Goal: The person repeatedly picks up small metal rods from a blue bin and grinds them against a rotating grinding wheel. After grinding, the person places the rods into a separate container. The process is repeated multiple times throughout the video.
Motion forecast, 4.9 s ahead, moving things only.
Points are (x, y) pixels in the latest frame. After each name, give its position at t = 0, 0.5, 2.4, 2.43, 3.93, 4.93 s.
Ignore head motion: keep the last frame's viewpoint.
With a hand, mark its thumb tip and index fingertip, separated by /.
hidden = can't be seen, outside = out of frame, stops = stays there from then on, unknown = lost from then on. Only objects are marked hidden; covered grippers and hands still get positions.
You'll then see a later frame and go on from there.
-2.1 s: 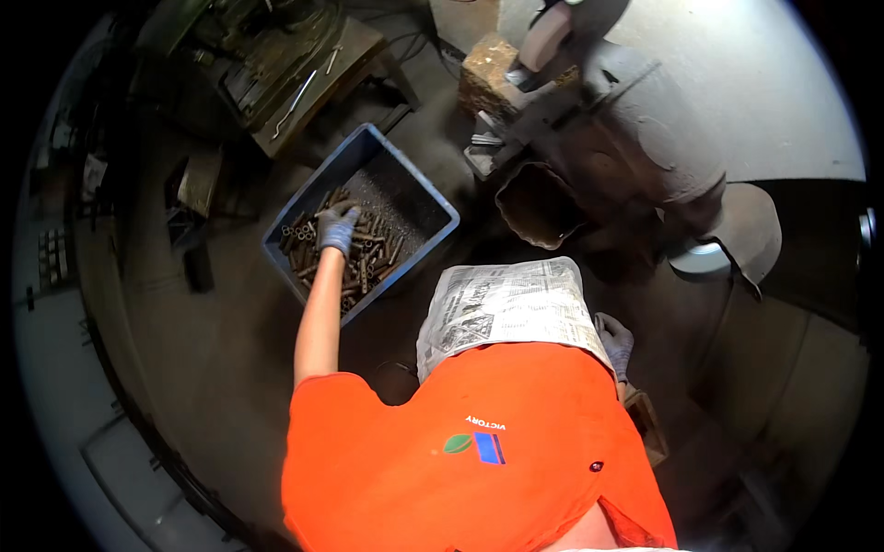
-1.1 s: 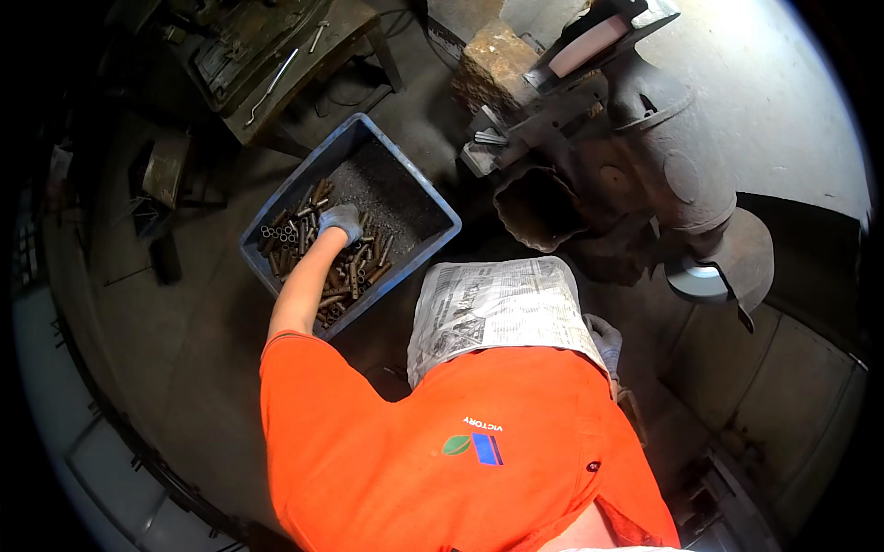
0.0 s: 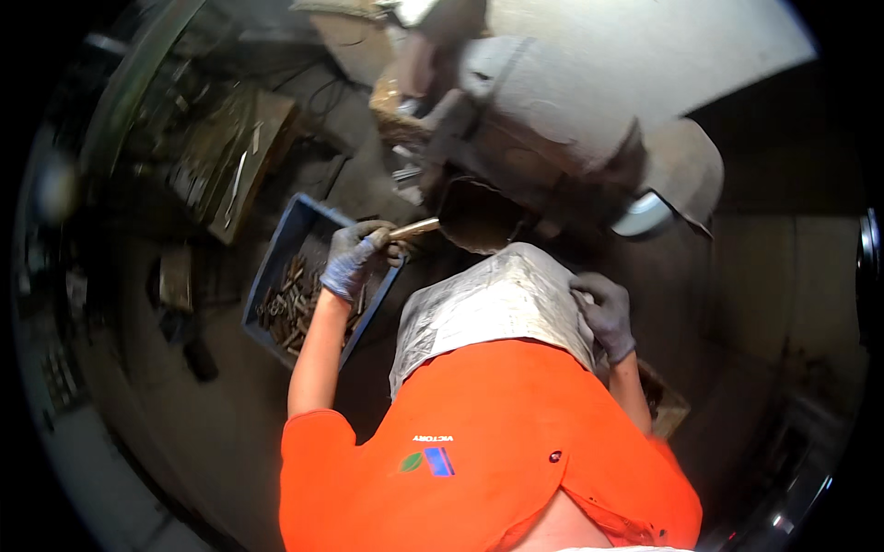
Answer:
small perforated metal rod: (412, 229) (581, 247) (615, 282) (616, 278) (595, 231) (612, 245)
left hand: (386, 230)/(395, 227) (558, 224)/(560, 241) (583, 270)/(584, 263) (584, 268)/(585, 261) (579, 220)/(580, 219) (594, 229)/(593, 229)
right hand: (574, 297)/(576, 284) (579, 283)/(596, 266) (627, 312)/(627, 306) (628, 310)/(627, 303) (621, 258)/(608, 250) (632, 261)/(617, 263)

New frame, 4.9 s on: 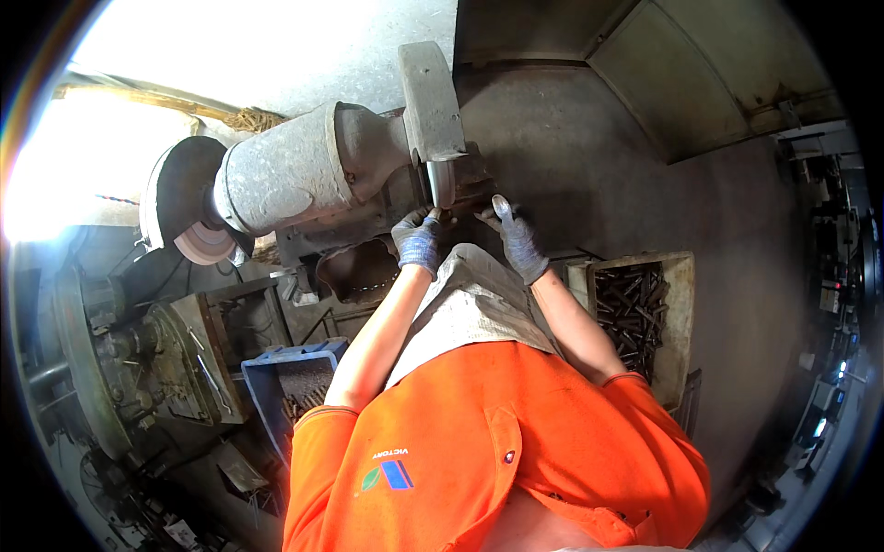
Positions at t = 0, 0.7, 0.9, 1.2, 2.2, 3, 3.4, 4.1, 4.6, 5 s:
small perforated metal rod: (466, 204) (419, 210) (427, 224) (440, 234) (434, 209) (437, 234) (443, 240) (445, 227) (452, 225) (453, 233)
left hand: (438, 208)/(439, 208) (400, 217)/(401, 215) (402, 236)/(403, 229) (413, 248)/(417, 239) (414, 213)/(417, 211) (406, 245)/(411, 238) (408, 251)/(416, 244) (417, 238)/(421, 232) (426, 242)/(429, 239) (426, 236)/(431, 239)
right hand: (493, 201)/(485, 214) (466, 210)/(453, 225) (474, 232)/(458, 234) (479, 258)/(471, 241) (472, 212)/(460, 215) (464, 274)/(464, 256) (469, 285)/(471, 260) (472, 264)/(473, 230) (449, 272)/(449, 236) (464, 258)/(465, 243)

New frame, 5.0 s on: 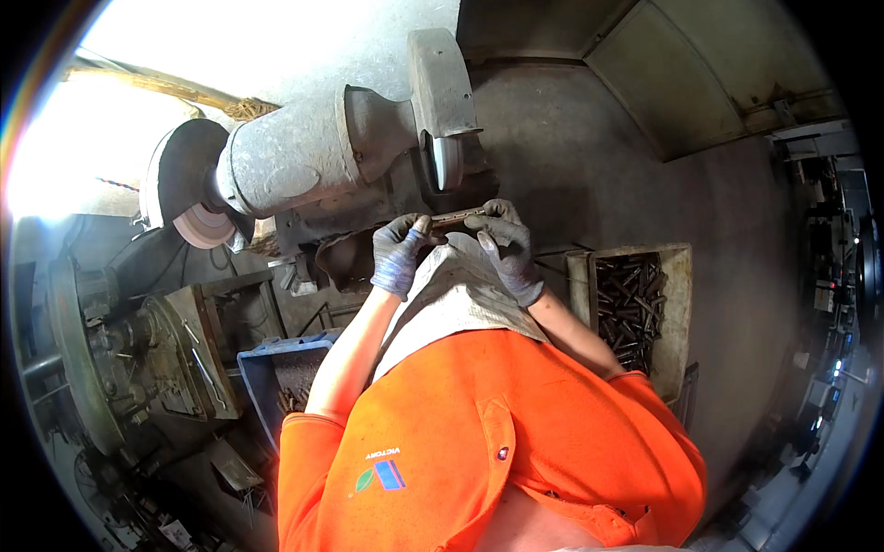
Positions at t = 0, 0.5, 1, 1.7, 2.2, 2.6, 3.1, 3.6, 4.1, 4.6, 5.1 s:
small perforated metal rod: (457, 217) (454, 215) (457, 211) (464, 192) (429, 198) (464, 191) (428, 195) (424, 230) (433, 243) (435, 250) (448, 260)
left hand: (430, 220)/(434, 223) (423, 224)/(426, 218) (431, 223)/(428, 213) (443, 200)/(445, 195) (411, 205)/(410, 199) (438, 195)/(437, 194) (406, 201)/(406, 199) (398, 235)/(399, 231) (408, 247)/(407, 244) (409, 254)/(410, 250) (423, 263)/(422, 259)
right hand: (468, 241)/(470, 225) (475, 245)/(478, 225) (485, 232)/(479, 220) (496, 200)/(486, 199) (466, 203)/(456, 203) (493, 195)/(483, 197) (470, 197)/(452, 202) (441, 439)/(447, 397) (458, 512)/(461, 470) (457, 528)/(452, 487) (478, 487)/(476, 435)

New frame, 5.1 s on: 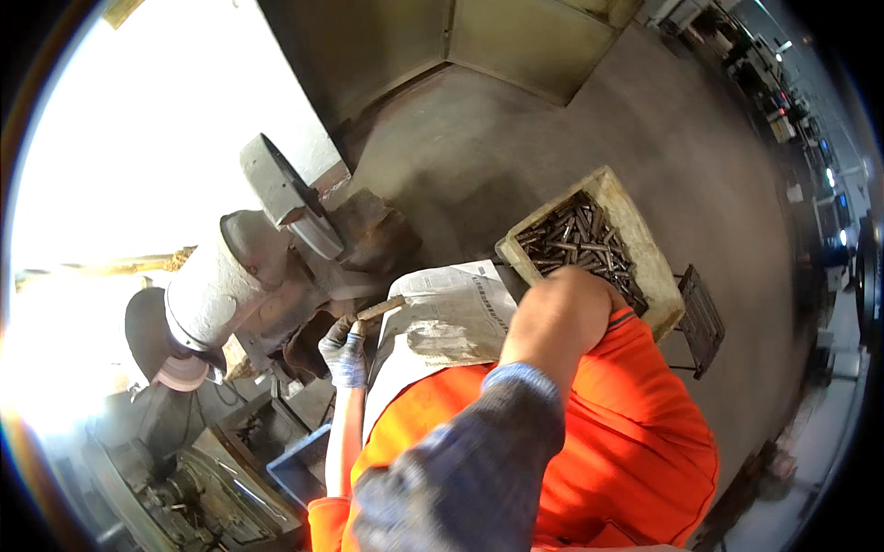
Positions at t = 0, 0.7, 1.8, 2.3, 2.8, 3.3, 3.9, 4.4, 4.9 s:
small perforated metal rod: (381, 308) (392, 292) (584, 283) hidden hidden hidden hidden hidden hidden
small perforated metal rod: hidden hidden hidden hidden hidden hidden (309, 363) (354, 306) (358, 279)
left hand: (361, 320)/(359, 317) (372, 314)/(368, 307) (373, 334)/(372, 335) (361, 369)/(364, 366) (352, 481)/(346, 478) (353, 470)/(352, 470) (319, 376)/(312, 366) (340, 319)/(343, 311) (344, 300)/(342, 294)
right hand: (393, 498)/(361, 451) (420, 315)/(419, 295) (589, 281)/(597, 273) (489, 269)/(492, 267) (464, 273)/(473, 272) (471, 274)/(481, 272) (352, 365)/(329, 353) (372, 307)/(368, 305) (380, 269)/(381, 274)

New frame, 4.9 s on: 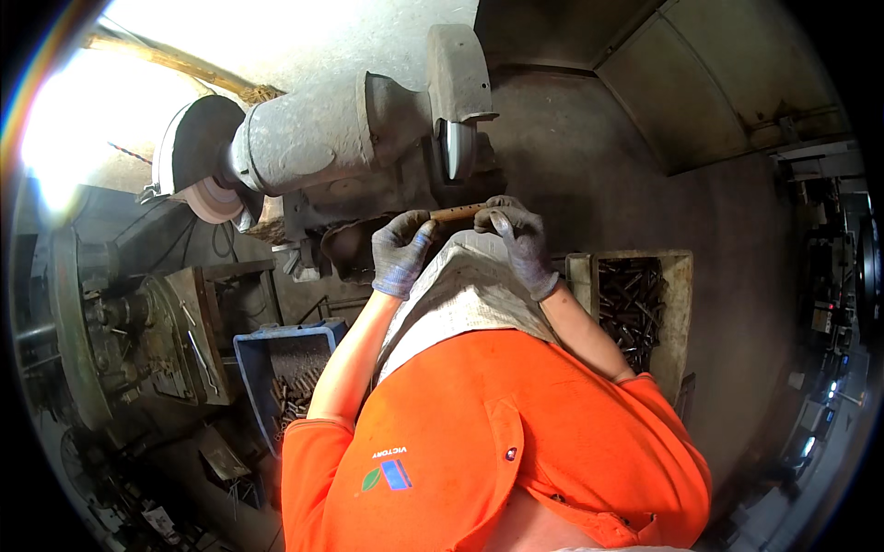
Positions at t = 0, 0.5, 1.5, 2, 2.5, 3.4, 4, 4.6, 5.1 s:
small perforated metal rod: (457, 213) (470, 189) (469, 187) (440, 187) (442, 203) (460, 195) (450, 188) (462, 185) (441, 185)
left hand: (431, 225)/(429, 217) (447, 195)/(448, 192) (443, 187)/(444, 186) (418, 189)/(418, 189) (412, 209)/(415, 206) (435, 201)/(437, 198) (429, 190)/(431, 189) (440, 183)/(443, 183) (422, 186)/(426, 186)
right hand: (490, 216)/(483, 220) (496, 205)/(491, 196) (496, 192)/(487, 195) (477, 191)/(463, 199) (479, 232)/(475, 218) (492, 213)/(486, 202) (484, 198)/(476, 195) (498, 188)/(485, 194) (481, 190)/(468, 193)

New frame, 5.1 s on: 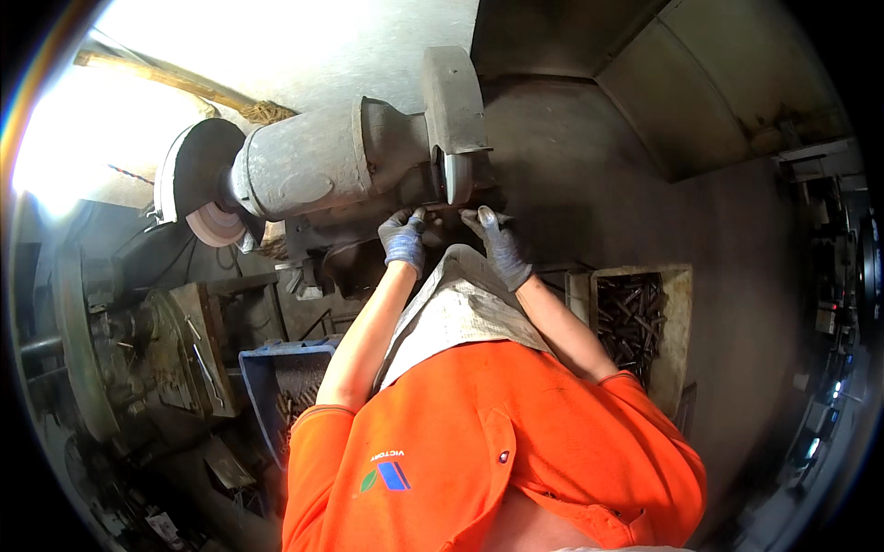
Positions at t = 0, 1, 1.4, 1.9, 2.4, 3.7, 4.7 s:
small perforated metal rod: (441, 207) (455, 231) (462, 209) (449, 208) (434, 209) (591, 282) hidden
left hand: (422, 207)/(425, 207) (426, 243)/(428, 234) (441, 213)/(443, 211) (429, 211)/(430, 210) (413, 212)/(414, 211) (430, 273)/(424, 276) (296, 401)/(295, 400)
right hand: (480, 212)/(467, 214) (482, 269)/(481, 254) (496, 224)/(490, 216) (484, 220)/(475, 216) (471, 218)/(458, 213) (581, 313)/(600, 299) (524, 276)/(526, 273)

